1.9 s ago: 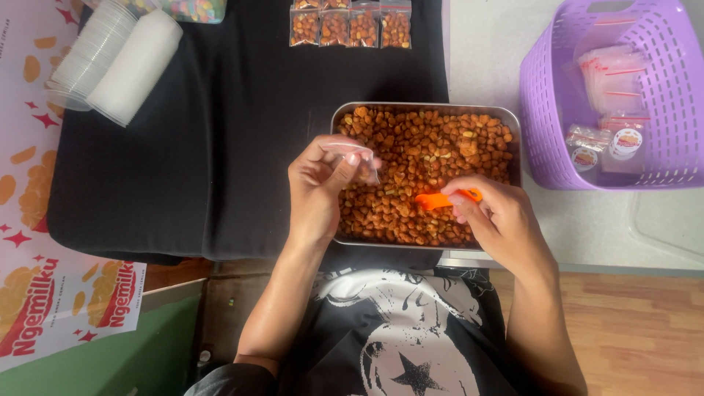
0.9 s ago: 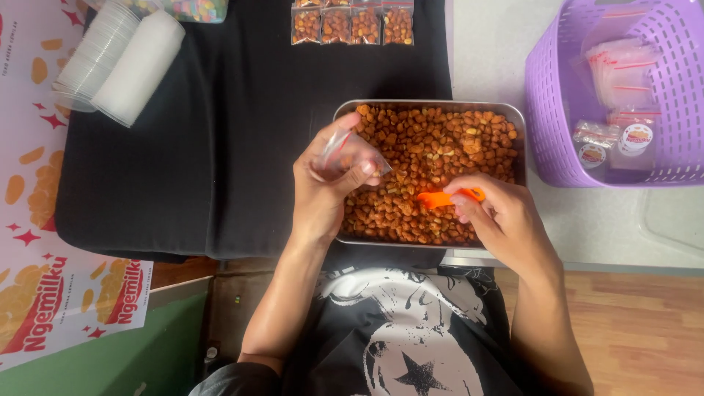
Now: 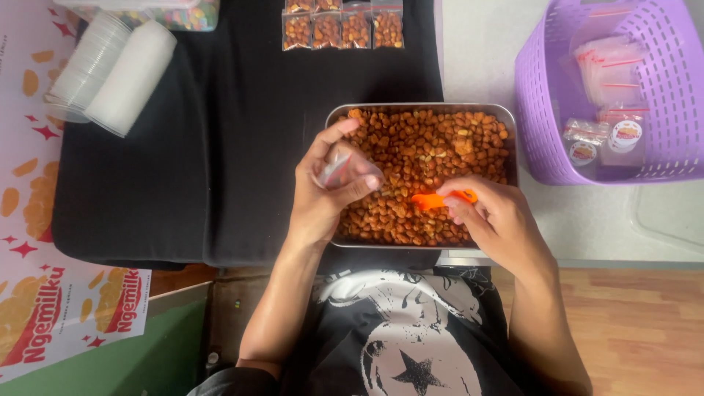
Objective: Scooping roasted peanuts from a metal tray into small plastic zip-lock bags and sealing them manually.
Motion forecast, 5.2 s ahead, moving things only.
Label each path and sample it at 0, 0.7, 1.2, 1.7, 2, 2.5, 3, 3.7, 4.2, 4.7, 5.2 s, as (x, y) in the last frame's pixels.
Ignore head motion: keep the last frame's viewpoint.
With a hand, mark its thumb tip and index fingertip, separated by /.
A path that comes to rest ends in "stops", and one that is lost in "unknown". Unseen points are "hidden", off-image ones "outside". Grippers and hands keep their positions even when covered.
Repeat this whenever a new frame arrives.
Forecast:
small clear zip-lock bag: (345, 166) (364, 170) (356, 169) (362, 180) (374, 188) (397, 215) (378, 218) (392, 236) (391, 215) (376, 176) (369, 170)
orange plastic measuring spoon: (443, 199) (460, 180) (435, 187) (446, 178) (468, 177) (432, 205) (415, 220) (403, 232) (413, 210) (492, 188) (480, 193)
left hand: (380, 183)/(359, 125) (374, 170)/(379, 162) (365, 171)/(359, 165) (399, 190)/(373, 160) (407, 196)/(387, 167) (422, 213)/(417, 194) (415, 222)/(415, 208) (406, 236)/(435, 226) (409, 212)/(436, 189) (385, 184)/(389, 157) (366, 173)/(380, 145)
right hand: (451, 199)/(438, 193) (467, 181)/(459, 174) (440, 187)/(433, 182) (463, 174)/(454, 166) (490, 174)/(478, 165) (430, 207)/(423, 196) (438, 227)/(430, 225) (416, 235)/(404, 238) (429, 215)/(418, 211) (511, 184)/(503, 178) (489, 190)/(483, 183)

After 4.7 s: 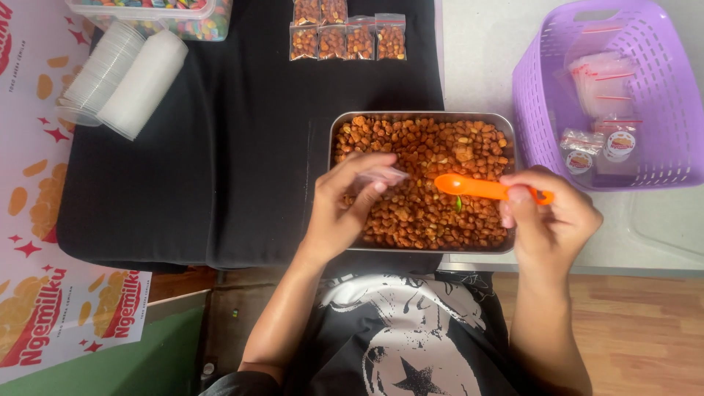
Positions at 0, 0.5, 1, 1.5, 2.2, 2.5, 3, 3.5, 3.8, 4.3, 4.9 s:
small clear zip-lock bag: (381, 177) (374, 171) (372, 170) (370, 174) (399, 198) (401, 201) (399, 189) (373, 169) (366, 161) (355, 158) (364, 153)
orange plastic measuring spoon: (492, 190) (480, 197) (445, 197) (458, 194) (467, 183) (450, 191) (456, 188) (484, 201) (468, 203) (452, 204) (451, 199)
left hand: (389, 186)/(393, 159) (371, 173)/(385, 148) (375, 169)/(387, 146) (385, 183)/(385, 147) (412, 222)/(418, 167) (415, 225)/(422, 169) (413, 220)/(411, 156) (377, 188)/(361, 122) (383, 187)/(369, 131) (372, 175)/(359, 124) (373, 174)/(365, 131)
right hand: (510, 186)/(502, 181) (489, 194)/(483, 187) (445, 194)/(435, 188) (467, 187)/(463, 183) (484, 172)/(477, 167) (462, 187)/(457, 181) (478, 192)/(467, 186) (493, 196)/(486, 186) (476, 200)/(468, 192) (456, 203)/(448, 197) (462, 191)/(454, 186)

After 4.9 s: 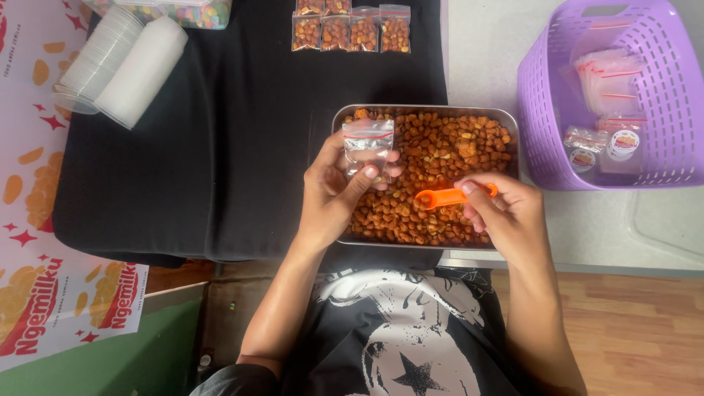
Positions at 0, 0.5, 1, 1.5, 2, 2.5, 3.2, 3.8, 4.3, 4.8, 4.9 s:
small clear zip-lock bag: (367, 147) (385, 158) (413, 188) (413, 192) (404, 174) (375, 160) (369, 158) (369, 152) (366, 153) (372, 154) (374, 153)
orange plastic measuring spoon: (454, 196) (480, 184) (487, 171) (460, 188) (486, 177) (518, 186) (502, 187) (488, 190) (480, 191) (478, 187) (472, 188)
left hand: (376, 168)/(369, 124) (388, 181)/(383, 128) (406, 208)/(418, 156) (414, 229)/(427, 163) (406, 201)/(410, 157) (391, 186)/(367, 123) (390, 181)/(378, 131) (383, 173)/(372, 136) (386, 178)/(371, 143) (390, 182)/(376, 158) (391, 183)/(378, 161)
right hand: (465, 187)/(457, 183) (501, 173)/(489, 168) (512, 162)/(499, 162) (470, 190)/(463, 186) (510, 191)/(498, 183) (537, 191)/(530, 182) (512, 201)/(514, 179) (495, 203)/(493, 182) (490, 196)/(486, 183) (504, 186)/(497, 182) (492, 190)/(486, 181)

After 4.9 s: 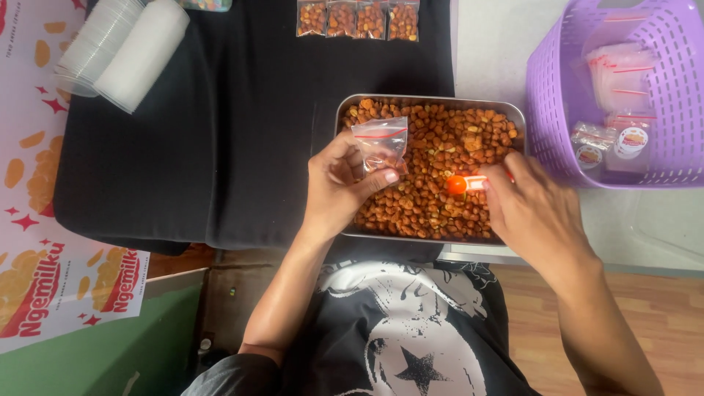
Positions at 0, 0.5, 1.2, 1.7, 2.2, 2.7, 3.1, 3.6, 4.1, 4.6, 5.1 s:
small clear zip-lock bag: (381, 145) (380, 145) (393, 146) (419, 173) (421, 180) (418, 181) (420, 182) (412, 174) (391, 156) (391, 161) (382, 156)
orange plastic measuring spoon: (477, 183) (452, 189) (469, 179) (496, 143) (483, 150) (467, 158) (442, 172) (470, 156) (518, 158) (530, 196) (514, 196)
left hand: (398, 176)/(385, 154) (396, 178)/(382, 152) (400, 182)/(389, 133) (414, 210)/(414, 143) (413, 217)/(423, 147) (412, 209)/(422, 146) (413, 207)/(426, 148) (414, 201)/(416, 142) (401, 179)/(400, 153) (400, 174)/(401, 154) (392, 169)/(394, 155)
right hand: (498, 184)/(493, 175) (458, 192)/(456, 181) (484, 180)/(476, 167) (512, 142)/(501, 129) (498, 146)/(484, 134) (483, 155)/(467, 142) (458, 168)/(443, 155) (475, 144)/(473, 145) (533, 157)/(531, 148) (538, 198)/(538, 188) (523, 199)/(521, 188)

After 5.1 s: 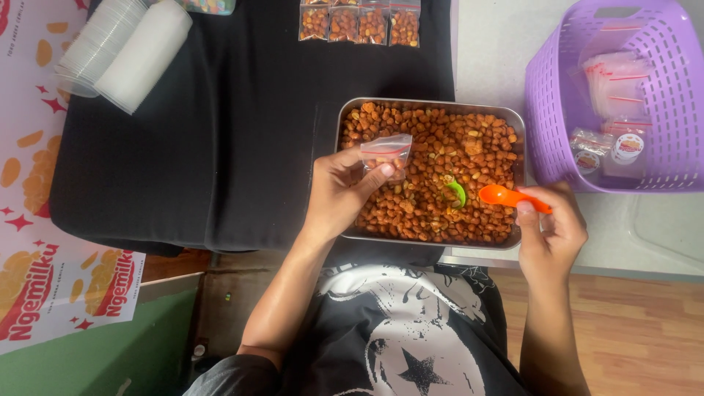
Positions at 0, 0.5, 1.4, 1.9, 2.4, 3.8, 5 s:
small clear zip-lock bag: (385, 157) (390, 151) (392, 161) (386, 152) (367, 139) (403, 185) (415, 186)
orange plastic measuring spoon: (515, 199) (510, 196) (506, 196) (500, 196) (480, 189) (462, 171) (466, 173)
left hand: (395, 170)/(397, 156) (402, 180)/(397, 142) (404, 180)/(403, 163) (398, 173)/(396, 145) (389, 166)/(373, 114) (419, 210)/(419, 149) (426, 222)/(428, 154)
right hand: (523, 201)/(522, 191) (521, 198)/(516, 187) (520, 199)/(513, 186) (509, 202)/(507, 186) (487, 197)/(489, 180) (471, 177)/(466, 156) (468, 170)/(461, 160)

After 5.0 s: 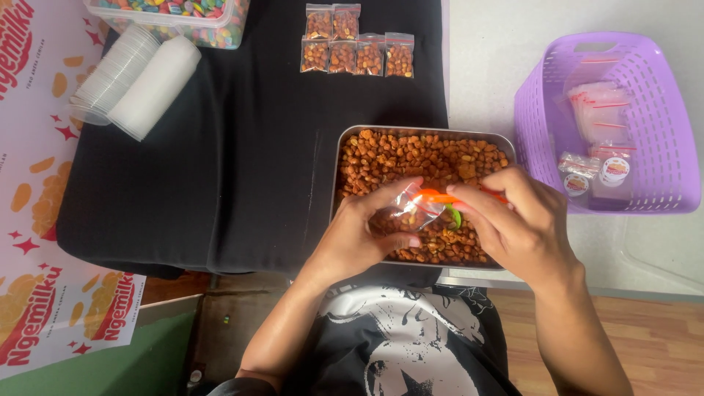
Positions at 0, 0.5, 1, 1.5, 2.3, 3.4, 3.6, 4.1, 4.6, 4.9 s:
small clear zip-lock bag: (410, 210) (394, 196) (390, 186) (392, 187) (391, 191) (400, 192) (396, 191) (392, 188) stops
orange plastic measuring spoon: (458, 198) (509, 188) (527, 221) (502, 224) (498, 224) (497, 225) (497, 223) (497, 224) (496, 224) (487, 220)
left hand: (421, 245)/(422, 180) (404, 213)/(408, 191) (402, 209)/(399, 179) (397, 204)/(398, 172) (398, 204)/(401, 171) (402, 205)/(402, 187) (400, 199)/(399, 184) (398, 199)/(402, 173) (404, 207)/(404, 179) (405, 208)/(403, 165)
right hand: (460, 196)/(453, 186) (517, 192)/(520, 178) (529, 225)/(533, 211) (503, 231)/(506, 214) (498, 231)/(500, 214) (498, 231)/(499, 215) (498, 231)/(499, 215) (498, 232)/(499, 215) (497, 231)/(498, 215) (489, 227)/(490, 212)

